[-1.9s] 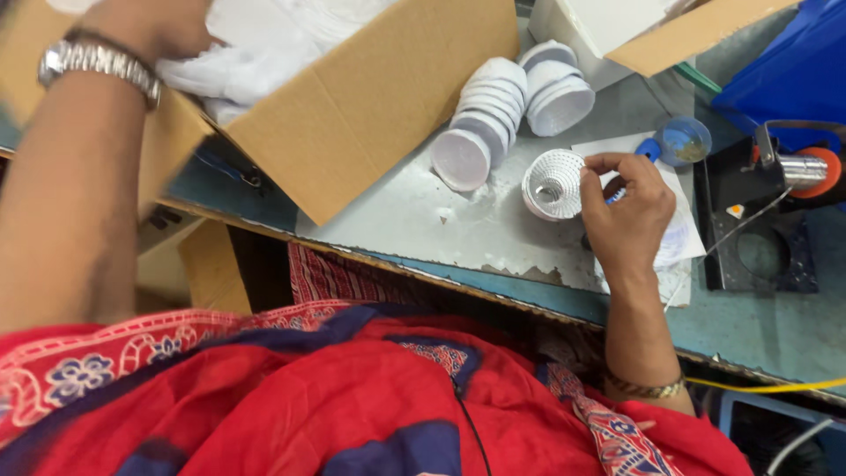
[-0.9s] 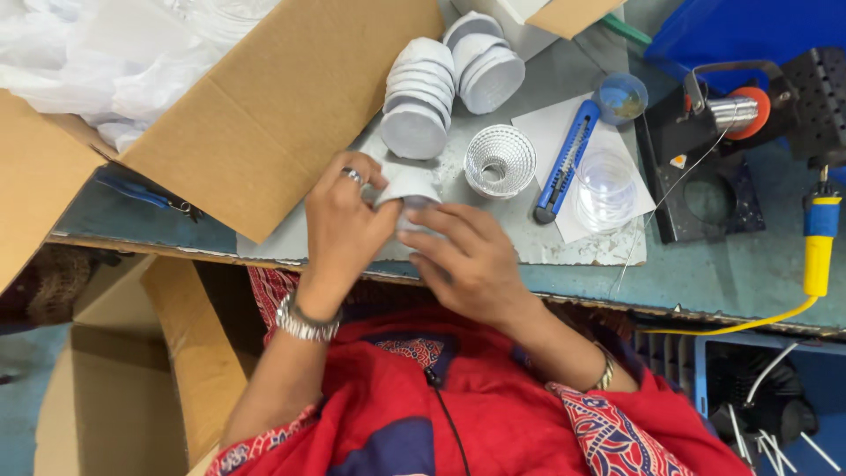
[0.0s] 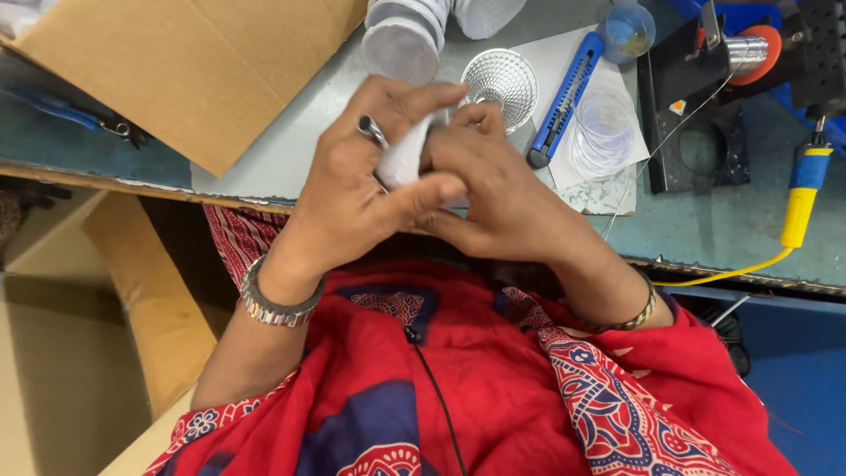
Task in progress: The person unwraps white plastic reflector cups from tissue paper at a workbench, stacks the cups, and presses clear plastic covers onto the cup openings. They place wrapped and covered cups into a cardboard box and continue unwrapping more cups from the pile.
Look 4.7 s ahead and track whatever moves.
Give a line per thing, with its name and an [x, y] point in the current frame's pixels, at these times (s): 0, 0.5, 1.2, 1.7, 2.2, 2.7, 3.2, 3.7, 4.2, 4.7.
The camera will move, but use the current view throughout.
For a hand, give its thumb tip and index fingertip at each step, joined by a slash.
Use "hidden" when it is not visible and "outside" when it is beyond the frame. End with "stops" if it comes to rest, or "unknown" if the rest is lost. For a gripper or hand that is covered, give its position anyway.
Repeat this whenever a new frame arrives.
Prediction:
white reflector cup with faceted silver inside: [412, 149] [417, 151] [451, 160] [400, 176] [512, 98] [501, 88] stops
white reflector cup with faceted silver inside: [490, 13] [490, 13] [490, 13] [490, 13] [490, 13] [488, 8] [401, 112] [400, 141] [376, 163] [379, 155]
white tissue wrapper: [408, 151] [418, 151] [450, 167] [374, 146] [316, 104] [366, 157] [398, 211] [395, 219] [367, 242] [360, 234]
white tissue wrapper: [490, 13] [490, 13] [490, 13] [490, 13] [490, 13] [488, 8] [402, 112] [397, 141] [379, 164] [381, 151]
left hand: [446, 174]/[436, 95] [363, 88]/[397, 92] [403, 120]/[417, 105] [303, 88]/[321, 104] [307, 92]/[272, 140] [403, 142]/[362, 141] [381, 155]/[370, 64] [434, 197]/[393, 104] [321, 156]/[383, 115] [323, 126]/[362, 128]
right hand: [410, 219]/[415, 178] [429, 146]/[429, 70] [434, 162]/[449, 80] [420, 174]/[434, 123] [524, 95]/[523, 48] outside [436, 73]/[437, 36] [424, 128]/[412, 79] [442, 159]/[420, 118] [455, 157]/[434, 147]

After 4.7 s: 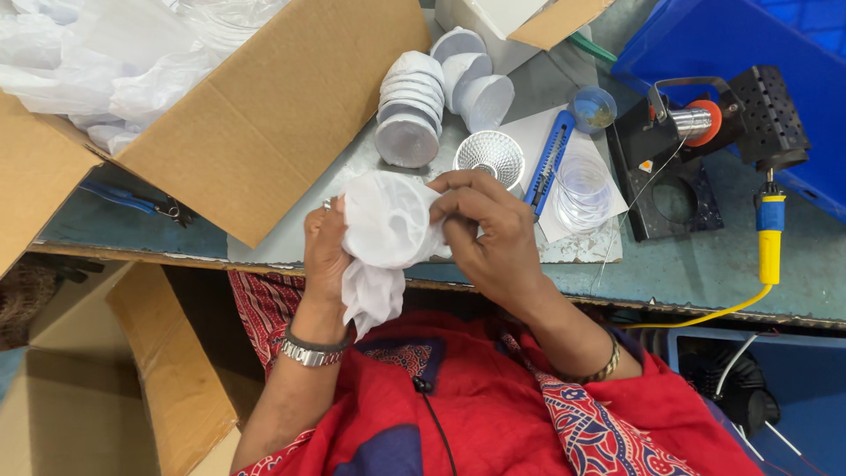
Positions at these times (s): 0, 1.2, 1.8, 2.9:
white reflector cup with faceted silver inside: [387, 222] [486, 159] [501, 153] [501, 153]
white reflector cup with faceted silver inside: [406, 140] [406, 140] [380, 181] [376, 232]
white tissue wrapper: [371, 295] [318, 257] [385, 278] [375, 309]
white tissue wrapper: [389, 218] [318, 257] [385, 278] [375, 309]
white tissue wrapper: [406, 140] [406, 140] [379, 180] [380, 211]
left hand: [336, 200]/[371, 199] [298, 219]/[275, 199] [346, 216]/[360, 146] [348, 253]/[377, 198]
right hand: [456, 220]/[436, 213] [461, 146]/[459, 127] [391, 190]/[387, 156] [435, 185]/[415, 166]

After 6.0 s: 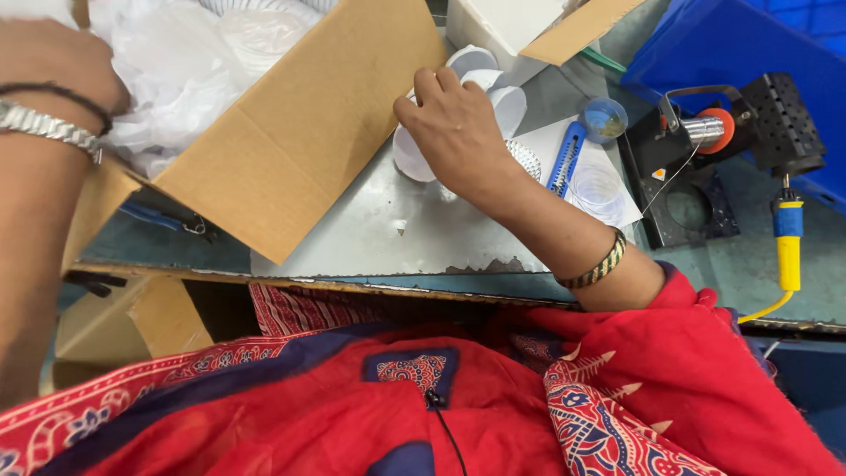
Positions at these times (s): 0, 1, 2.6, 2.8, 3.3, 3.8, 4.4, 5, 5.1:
white reflector cup with faceted silver inside: [416, 152] [421, 161] [386, 182] [375, 188] [442, 237] [421, 221] [438, 229] [540, 134] [522, 128]
white tissue wrapper: [416, 152] [420, 161] [385, 186] [372, 189] [441, 241] [439, 236] [447, 230] [368, 281] [366, 273]
heap of crumpled white tissue: [172, 86] [170, 113] stops
left hand: [125, 91]/[94, 57] [183, 108]/[149, 85] [371, 179]/[381, 143] [335, 189]/[379, 142] [468, 233]/[466, 208] [383, 212]/[429, 182] [394, 220]/[400, 203] [331, 249]/[309, 249] [329, 242]/[305, 251]

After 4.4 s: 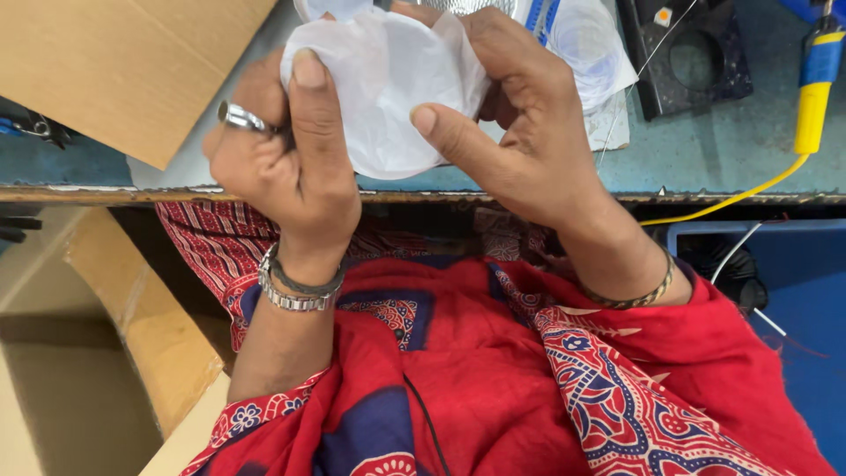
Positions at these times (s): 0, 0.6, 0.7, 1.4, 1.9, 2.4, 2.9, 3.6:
white reflector cup with faceted silver inside: [377, 97] outside outside outside stops
white reflector cup with faceted silver inside: [330, 7] [330, 7] [330, 7] [292, 48] [263, 103] [242, 88] [194, 104] [256, 103]
white tissue wrapper: [386, 93] [292, 176] [290, 167] [283, 140] [315, 166] [312, 157] [295, 164] [308, 169]
white tissue wrapper: [330, 7] [330, 7] [330, 7] [292, 48] [263, 103] [242, 88] [194, 104] [257, 107]
left hand: [301, 75]/[314, 55] [230, 134]/[196, 134] [227, 125]/[195, 140] [240, 87]/[183, 27] [238, 89]/[231, 82] [163, 75]/[193, 74] [97, 90]/[167, 74] [200, 93]/[193, 95]
right hand: [421, 119]/[419, 40] outside outside outside [251, 89]/[224, 50] [281, 83]/[253, 4] [278, 135]/[265, 126] [276, 110]/[248, 30]

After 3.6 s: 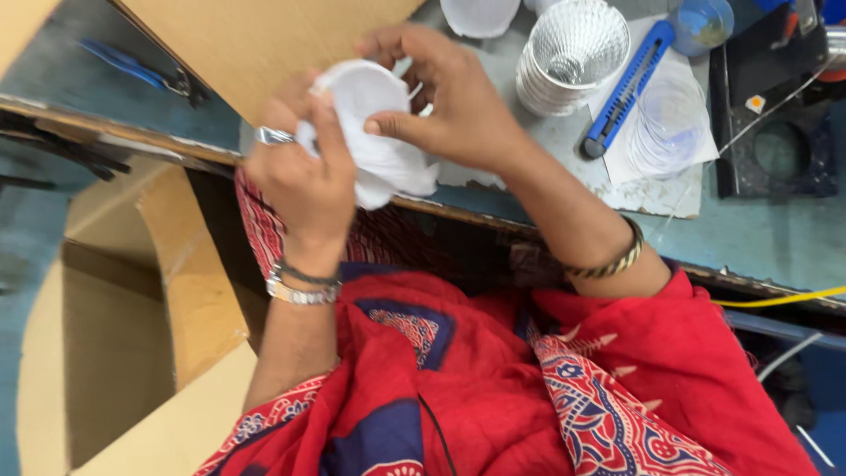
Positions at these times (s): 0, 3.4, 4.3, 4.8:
left hand: [322, 95]/[314, 96] outside outside [308, 15]/outside

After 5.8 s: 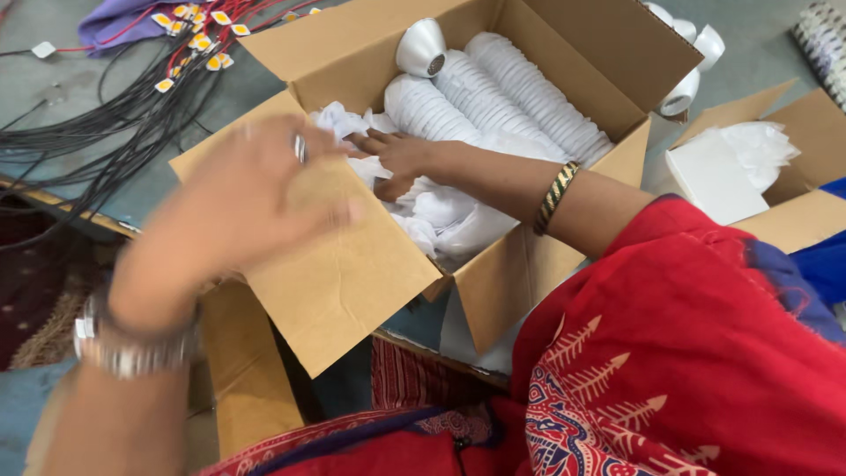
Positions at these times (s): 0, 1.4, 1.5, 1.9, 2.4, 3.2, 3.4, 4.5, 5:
tissue-wrapped white reflector cup: hidden [624, 271] [624, 271] [624, 271] [582, 280] [524, 449] [524, 449] [499, 437] [529, 461]
heap of crumpled white tissue: [423, 198] [387, 201] [387, 201] [387, 201] [387, 201] hidden hidden hidden hidden
large open cardboard box: [463, 139] [395, 164] [380, 160] [344, 175] stops
left hand: [363, 222]/[352, 161] [402, 247]/[375, 245] [397, 242]/[370, 241] [593, 298]/[592, 280] [556, 257]/[572, 243] [479, 422]/[465, 430] [499, 443]/[485, 419] [457, 401]/[469, 387] [506, 431]/[508, 418]
right hand: [372, 204]/[332, 152] [634, 184]/[638, 145] [736, 253]/[750, 195] [765, 401]/[758, 361] [719, 449]/[711, 421] outside outside/[511, 456] [509, 474]/[519, 444] [526, 437]/[527, 424]

